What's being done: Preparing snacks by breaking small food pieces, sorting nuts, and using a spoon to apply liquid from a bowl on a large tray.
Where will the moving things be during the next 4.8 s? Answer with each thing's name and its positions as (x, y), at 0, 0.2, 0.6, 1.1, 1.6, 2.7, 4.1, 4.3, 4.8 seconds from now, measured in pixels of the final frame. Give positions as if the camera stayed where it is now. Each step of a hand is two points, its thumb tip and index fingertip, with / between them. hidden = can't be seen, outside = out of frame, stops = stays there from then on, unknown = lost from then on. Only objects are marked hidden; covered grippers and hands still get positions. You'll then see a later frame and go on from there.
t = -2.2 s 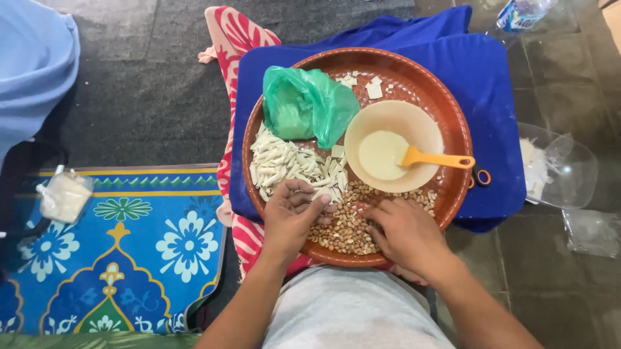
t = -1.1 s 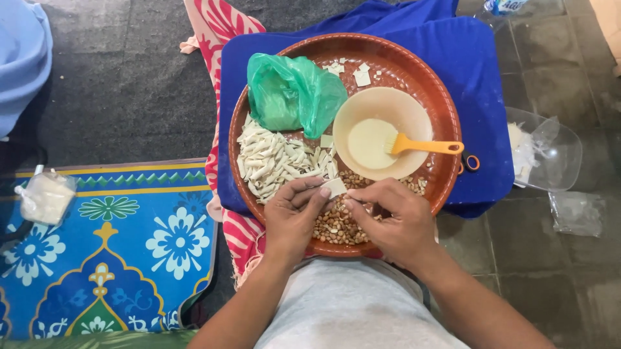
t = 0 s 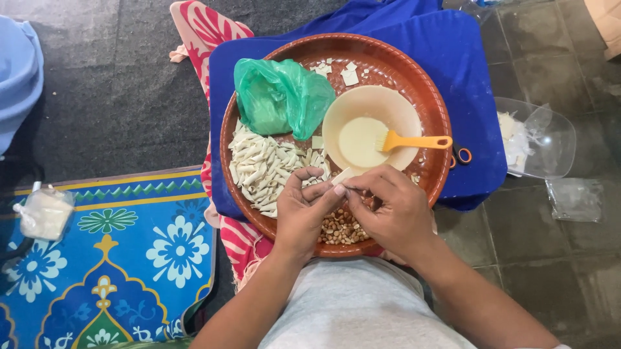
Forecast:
orange pastry brush: (410, 142) (410, 142) (406, 140) (410, 145) (400, 152) (424, 148) (416, 146) (422, 146) (415, 155)
small square dough wrapper: (344, 177) (344, 176) (349, 144) (358, 130) (369, 130) (365, 138) (367, 137) (366, 135) (359, 127)
left hand: (338, 191)/(319, 175) (336, 184)/(319, 168) (347, 147)/(331, 129) (354, 134)/(343, 109) (359, 135)/(349, 110) (357, 138)/(336, 123) (358, 136)/(338, 124) (357, 134)/(336, 122) (353, 128)/(331, 114)
right hand: (348, 190)/(346, 184) (384, 173)/(395, 174) (418, 144)/(424, 136) (419, 150)/(418, 146) (416, 164)/(411, 154) (446, 172)/(443, 157) (433, 162)/(429, 149) (442, 167)/(438, 153) (426, 161)/(423, 150)

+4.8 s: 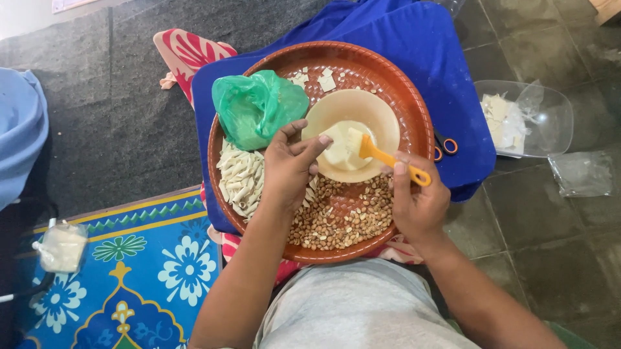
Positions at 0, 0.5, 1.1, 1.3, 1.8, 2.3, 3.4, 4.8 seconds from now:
orange pastry brush: (385, 158) (388, 143) stops
small square dough wrapper: (332, 136) (347, 164) (344, 176) (345, 177) (356, 177) (349, 178) (352, 179) (310, 115)
left hand: (324, 138)/(304, 126) (335, 165)/(321, 153) (338, 176)/(320, 160) (337, 181)/(319, 160) (349, 190)/(324, 161) (346, 186)/(319, 160) (347, 187)/(320, 169) (319, 119)/(279, 90)
right hand: (396, 162)/(394, 152) (362, 181)/(364, 168) (348, 180)/(351, 174) (352, 178)/(354, 173) (358, 179)/(364, 164) (354, 181)/(357, 174) (363, 185)/(356, 179) (386, 181)/(385, 151)

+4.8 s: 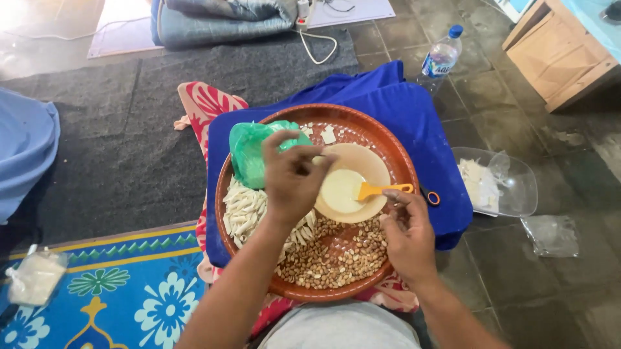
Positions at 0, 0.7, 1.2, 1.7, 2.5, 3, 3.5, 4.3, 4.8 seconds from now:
small square dough wrapper: (324, 157) (342, 170) (372, 207) (366, 203) (369, 191) hidden hidden hidden hidden
left hand: (330, 161)/(302, 135) (342, 175)/(319, 148) (358, 198)/(370, 174) (357, 201)/(368, 170) (349, 204)/(364, 163) (273, 188)/(269, 171) (208, 224)/(195, 217) (280, 256)/(279, 247) (294, 235)/(293, 219)
right hand: (382, 219)/(382, 193) (374, 211)/(376, 198) (379, 196)/(372, 205) (371, 204)/(371, 203) (369, 197)/(369, 194) (336, 216)/(340, 201) (251, 226)/(251, 217) (336, 264)/(336, 259) (336, 261)/(336, 250)

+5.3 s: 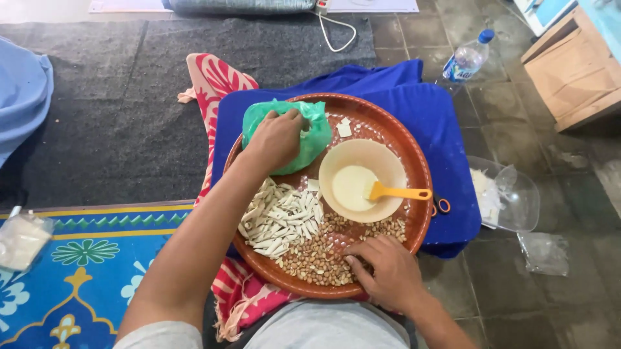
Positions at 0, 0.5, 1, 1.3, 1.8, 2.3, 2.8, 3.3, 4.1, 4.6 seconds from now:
left hand: (291, 134)/(303, 130) (293, 130)/(290, 132) (298, 134)/(295, 128) (304, 131)/(300, 125) (305, 136)/(299, 127) (297, 139)/(292, 127) (295, 140)/(292, 128) (294, 142)/(293, 137) (291, 153)/(290, 140) (273, 187)/(273, 178)
right hand: (351, 259)/(350, 253) (394, 289)/(405, 283) (377, 295)/(379, 271) (376, 292)/(379, 266) (375, 291)/(378, 266) (374, 292)/(376, 268) stops

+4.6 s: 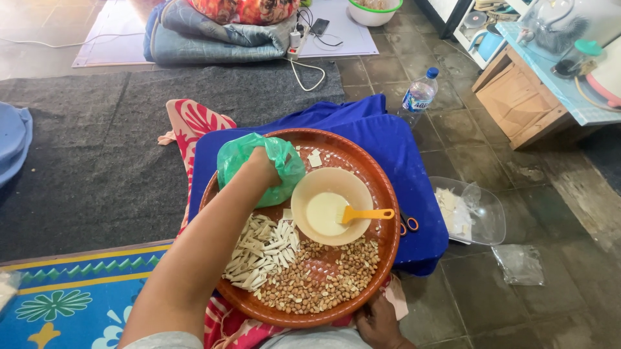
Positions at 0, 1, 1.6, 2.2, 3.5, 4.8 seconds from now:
small square dough wrapper: hidden hidden hidden (277, 169) (257, 268) (256, 268)
green plastic bag: (276, 168) (280, 173) (281, 176) (259, 171) (259, 171) (252, 173)
left hand: (254, 216)/(253, 207) (273, 172)/(270, 171) (278, 173)/(275, 170) (274, 156)/(274, 150) (257, 279)/(262, 264) (255, 274)/(259, 261)
right hand: (361, 313)/(355, 290) (360, 310)/(356, 287) (359, 309)/(355, 286) (360, 308)/(356, 290) (257, 193)/(268, 145) (297, 160)/(276, 151)

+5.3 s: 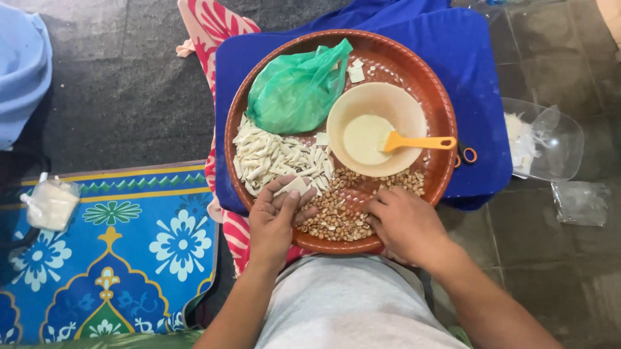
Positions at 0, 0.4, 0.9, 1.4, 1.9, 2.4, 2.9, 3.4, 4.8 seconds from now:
small square dough wrapper: (294, 187) (298, 186) (325, 197) (343, 196) (347, 199) (348, 194) (348, 198) (353, 203) (354, 203)
left hand: (293, 194)/(292, 179) (295, 193)/(295, 182) (322, 201)/(314, 194) (341, 205)/(336, 197) (344, 210)/(341, 196) (342, 209)/(339, 194) (342, 207)/(343, 198) (346, 211)/(336, 189) (346, 212)/(331, 183)
right hand: (371, 223)/(372, 214) (371, 215)/(361, 201) (339, 206)/(339, 196) (347, 201)/(347, 195) (351, 196)/(350, 189) (349, 204)/(349, 200) (349, 208)/(349, 201) (358, 204)/(359, 187) (353, 215)/(353, 198)

